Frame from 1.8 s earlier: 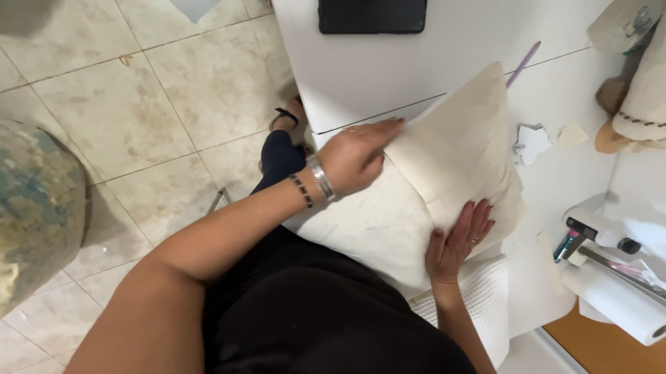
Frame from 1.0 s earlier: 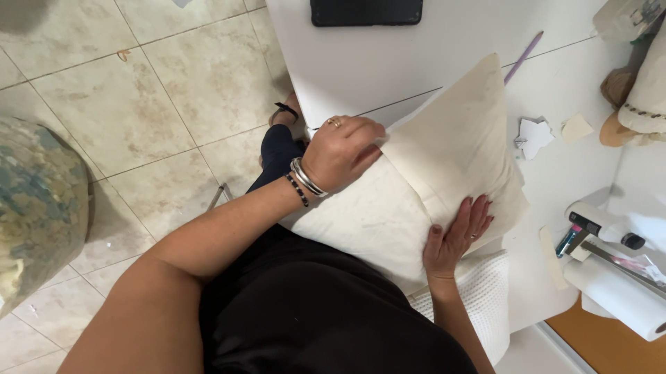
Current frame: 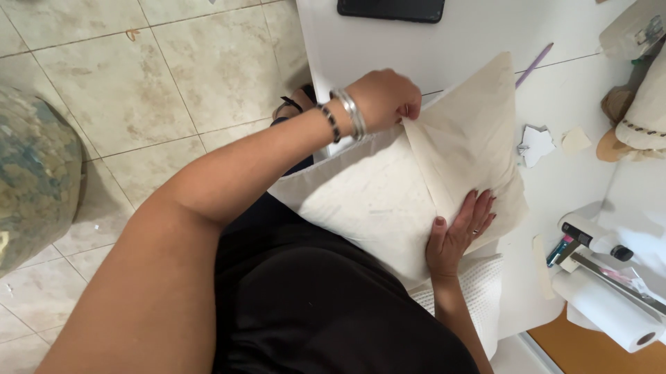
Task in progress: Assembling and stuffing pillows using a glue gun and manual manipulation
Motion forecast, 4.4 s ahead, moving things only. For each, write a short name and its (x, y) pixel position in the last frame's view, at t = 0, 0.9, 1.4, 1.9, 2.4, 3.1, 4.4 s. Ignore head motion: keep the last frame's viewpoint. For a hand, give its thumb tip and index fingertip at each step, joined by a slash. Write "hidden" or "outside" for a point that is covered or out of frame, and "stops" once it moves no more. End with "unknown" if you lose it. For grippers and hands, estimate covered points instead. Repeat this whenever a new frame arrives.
cream and white pillow cover: (425, 182) (448, 192) (463, 209) (475, 219) (468, 213) (465, 207) (483, 234)
left hand: (396, 114)/(411, 118) (444, 255)/(467, 228) (440, 252)/(467, 225) (440, 252)/(467, 227) (444, 252)/(473, 225) (454, 204)/(433, 191) (514, 320)/(500, 312)
right hand: (442, 218)/(474, 194) (461, 233)/(475, 229) (478, 233)/(482, 233) (487, 236)/(486, 240) (497, 220)/(493, 227) (462, 260)/(486, 251) (561, 227)/(546, 227)

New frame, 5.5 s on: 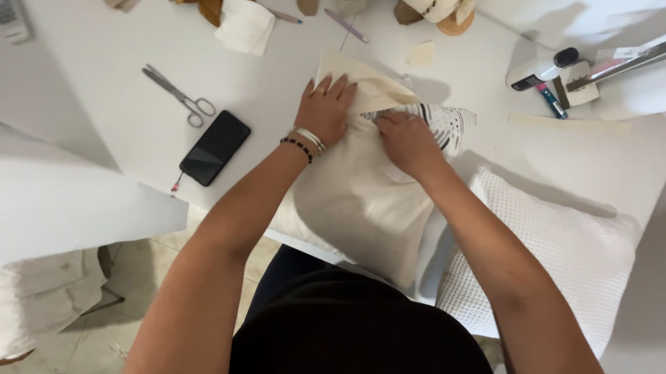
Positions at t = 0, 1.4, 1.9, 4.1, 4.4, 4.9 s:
cream and white pillow cover: (359, 171) (339, 180) (387, 157) (352, 182) (337, 189) (314, 183)
black and white patterned pillow: (432, 127) (411, 142) (383, 236) hidden (490, 119) (470, 123)
left hand: (342, 114)/(354, 86) (341, 115)/(361, 95) (321, 144)/(318, 133) (304, 123)/(299, 125) (337, 235)/(341, 235) (346, 181)/(329, 165)
right hand: (381, 131)/(376, 123) (369, 141)/(389, 123) (330, 309)/(355, 298) unknown

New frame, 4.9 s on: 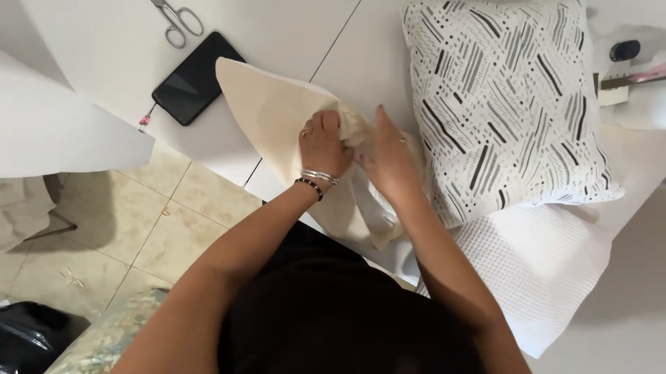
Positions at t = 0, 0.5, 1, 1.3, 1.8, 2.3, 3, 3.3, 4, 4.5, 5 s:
cream and white pillow cover: (317, 145) (358, 173) (371, 223) (342, 226) (372, 233) (374, 247) (387, 243) (381, 225) (389, 214) (426, 227) (348, 192)
left hand: (352, 147)/(337, 127) (313, 151)/(325, 148) (361, 236)/(379, 238) (378, 263)/(382, 242) (312, 214)/(335, 199) (379, 296)/(400, 262) (398, 308)/(418, 278) (381, 279)/(398, 253) (307, 174)/(306, 169) (290, 243)/(311, 234) (313, 255)/(328, 211)
right hand: (370, 150)/(384, 115) (412, 172)/(407, 153) (446, 143)/(466, 127) (412, 195)/(415, 179) (442, 218)/(450, 192) (419, 269)/(412, 237) (431, 258)/(444, 217) (427, 254)/(433, 201) (516, 278)/(469, 289) (603, 216)/(571, 208) (440, 226)/(440, 219)

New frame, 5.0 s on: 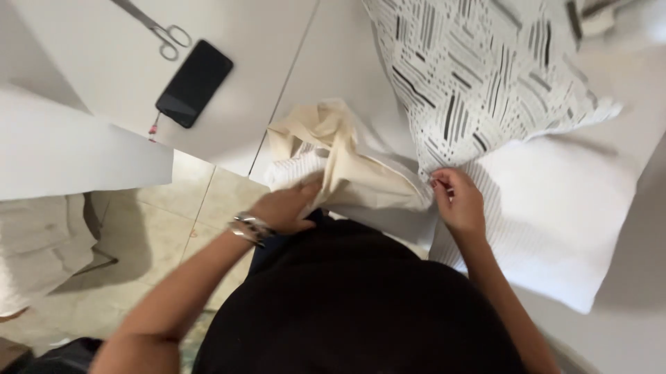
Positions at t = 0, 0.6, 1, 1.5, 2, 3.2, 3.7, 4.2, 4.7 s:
cream and white pillow cover: (338, 164) (336, 182) (372, 178) (327, 220) (109, 352) outside outside outside outside
left hand: (315, 226)/(323, 185) (355, 134)/(363, 132) (326, 124)/(330, 113) (306, 189)/(316, 197) (65, 355)/(66, 324) outside outside outside outside
right hand: (434, 181)/(433, 174) (379, 164)/(381, 164) (446, 160)/(445, 162) (411, 179)/(403, 157) (136, 331)/(128, 314) outside outside outside outside

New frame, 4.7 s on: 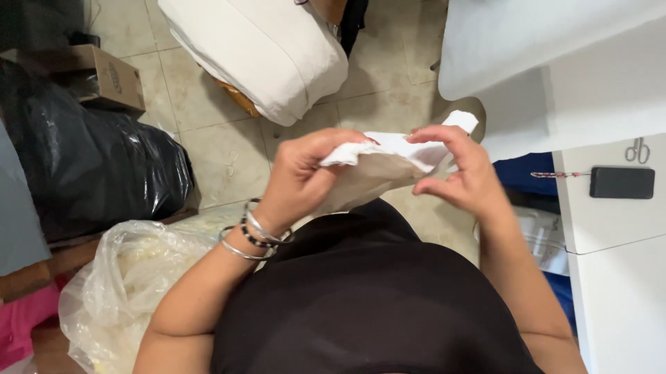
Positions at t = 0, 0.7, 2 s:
cream and white pillow cover: (380, 166) (309, 59) (443, 169)
left hand: (353, 157)/(369, 145) (220, 109)/(217, 57) (358, 185)/(357, 178)

